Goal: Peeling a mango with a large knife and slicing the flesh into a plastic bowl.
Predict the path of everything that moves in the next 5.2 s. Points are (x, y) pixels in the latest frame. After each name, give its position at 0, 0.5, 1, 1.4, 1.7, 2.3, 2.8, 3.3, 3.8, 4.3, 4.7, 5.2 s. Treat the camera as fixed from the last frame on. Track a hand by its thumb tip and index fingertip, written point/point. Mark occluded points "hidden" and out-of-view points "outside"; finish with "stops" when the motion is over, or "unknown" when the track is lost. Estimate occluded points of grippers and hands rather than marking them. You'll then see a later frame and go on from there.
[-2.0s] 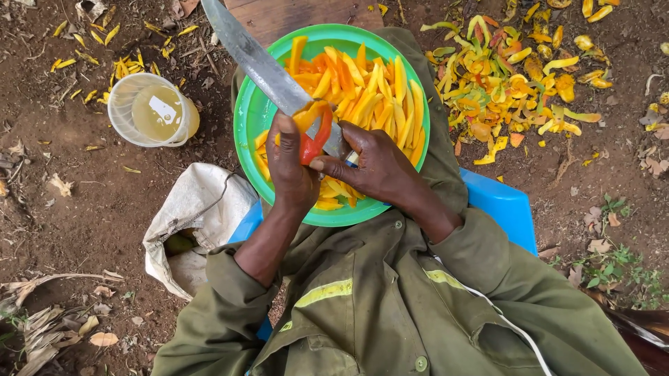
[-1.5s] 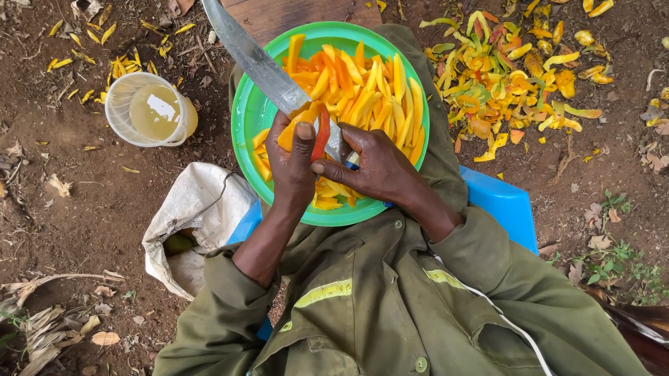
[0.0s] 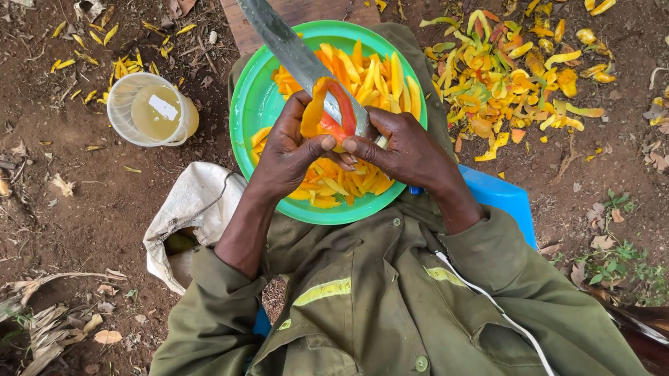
large knife with blue handle: (311, 73) (323, 68) (337, 65) (334, 62) (344, 61) (340, 59) (329, 72) (302, 72) (273, 88) (270, 91) (272, 92) (301, 78)
mango: (326, 127) (326, 116) (324, 113) (328, 114) (329, 110) (334, 113) (331, 134) (322, 147) (298, 148) (301, 151) (300, 151) (316, 141)
long red-orange mango peel strip: (326, 84) (321, 82) (322, 88) (323, 89) (329, 87) (339, 88) (330, 102) (312, 118) (287, 128) (289, 130) (291, 127) (308, 116)
left hand: (331, 139)/(329, 97) (334, 127)/(317, 86) (327, 119)/(311, 90) (311, 116)/(310, 93) (324, 113)/(325, 89) (311, 120)/(320, 96) (311, 111)/(316, 89) (302, 111)/(322, 95) (288, 113)/(310, 98) (290, 112)/(309, 97) (288, 115)/(313, 97) (290, 98)/(284, 77)
right hand: (348, 142)/(363, 146) (357, 127)/(366, 136) (354, 124)/(362, 122) (357, 114)/(365, 131) (347, 122)/(367, 124) (357, 114)/(359, 133) (355, 125)/(359, 148) (335, 132)/(344, 154) (310, 154)/(324, 149) (304, 148)/(323, 150) (309, 143)/(326, 161) (333, 135)/(344, 163)

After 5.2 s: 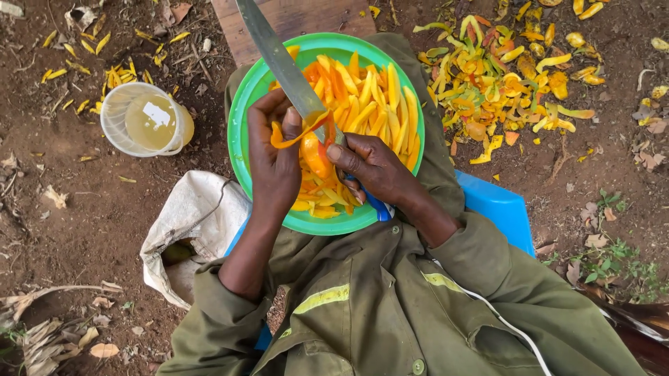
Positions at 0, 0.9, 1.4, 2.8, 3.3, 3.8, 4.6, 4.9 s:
large knife with blue handle: (299, 92) (279, 93) (265, 107) (242, 122) (320, 86) (299, 92) (523, 39) (608, 41)
mango: (316, 154) (305, 156) (297, 156) (291, 155) (309, 159) (317, 165) (289, 140) (289, 135)
long red-orange mango peel strip: (307, 129) (297, 131) (287, 139) (278, 151) (300, 147) (302, 150) (458, 41) (518, 40)
left hand: (289, 112)/(282, 91) (293, 123)/(322, 107) (276, 129)/(309, 114) (272, 122)/(302, 116) (294, 120)/(317, 118) (314, 122)/(332, 118) (263, 109)/(307, 100) (268, 113)/(297, 90)
right hand: (332, 147)/(343, 175) (315, 154)/(330, 170) (304, 174)/(318, 160) (303, 169)/(313, 158) (338, 150)/(335, 138) (322, 152)/(323, 140) (473, 55)/(493, 49) (560, 34)/(579, 33)

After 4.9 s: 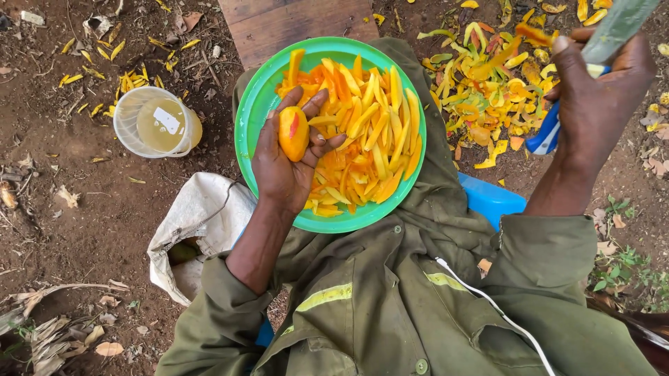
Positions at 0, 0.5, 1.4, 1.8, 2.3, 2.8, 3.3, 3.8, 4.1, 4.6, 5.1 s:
large knife with blue handle: (606, 44) (351, 86) (295, 89) (283, 93) (276, 100) (270, 106) (422, 67) (650, 102) (567, 70) (326, 95) (363, 90)
mango: (294, 134) (291, 132) (309, 140) (305, 144) (306, 148) (306, 144) (301, 129) (308, 132) (310, 129) (303, 129) (327, 123)
left hand: (275, 112)/(303, 90) (269, 111)/(298, 86) (299, 111)/(317, 93) (291, 119)/(314, 98) (287, 126)/(313, 100) (289, 127)/(310, 100) (279, 116)/(305, 104) (286, 114)/(315, 104) (286, 111)/(313, 100) (283, 118)/(289, 97) (306, 119)/(316, 102)
right hand: (559, 38)/(578, 37) (359, 137)/(366, 129) (320, 139)/(331, 130) (319, 145)/(330, 141) (313, 146)/(325, 151) (312, 147)/(331, 160) (450, 78)/(426, 113) (602, 84)/outside (522, 85)/(547, 80) (326, 164)/(335, 138) (353, 135)/(360, 120)

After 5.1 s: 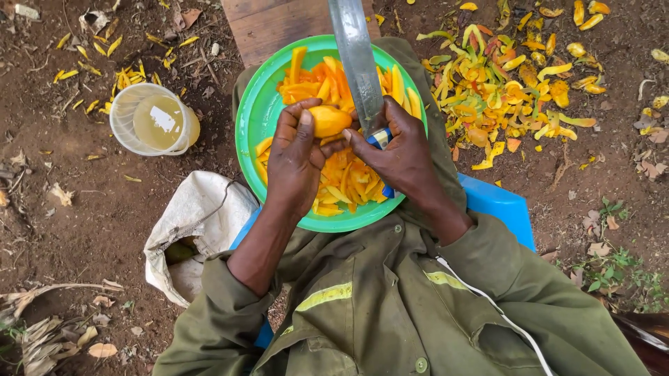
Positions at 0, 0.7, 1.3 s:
large knife with blue handle: (365, 88) (340, 98) (338, 95)
mango: (328, 121) (311, 112) (320, 121)
left hand: (307, 116)/(317, 100) (299, 111)/(303, 93) (307, 119)/(312, 104)
right hand: (355, 133)/(362, 118) (368, 154)/(371, 152) (359, 157)/(373, 164)

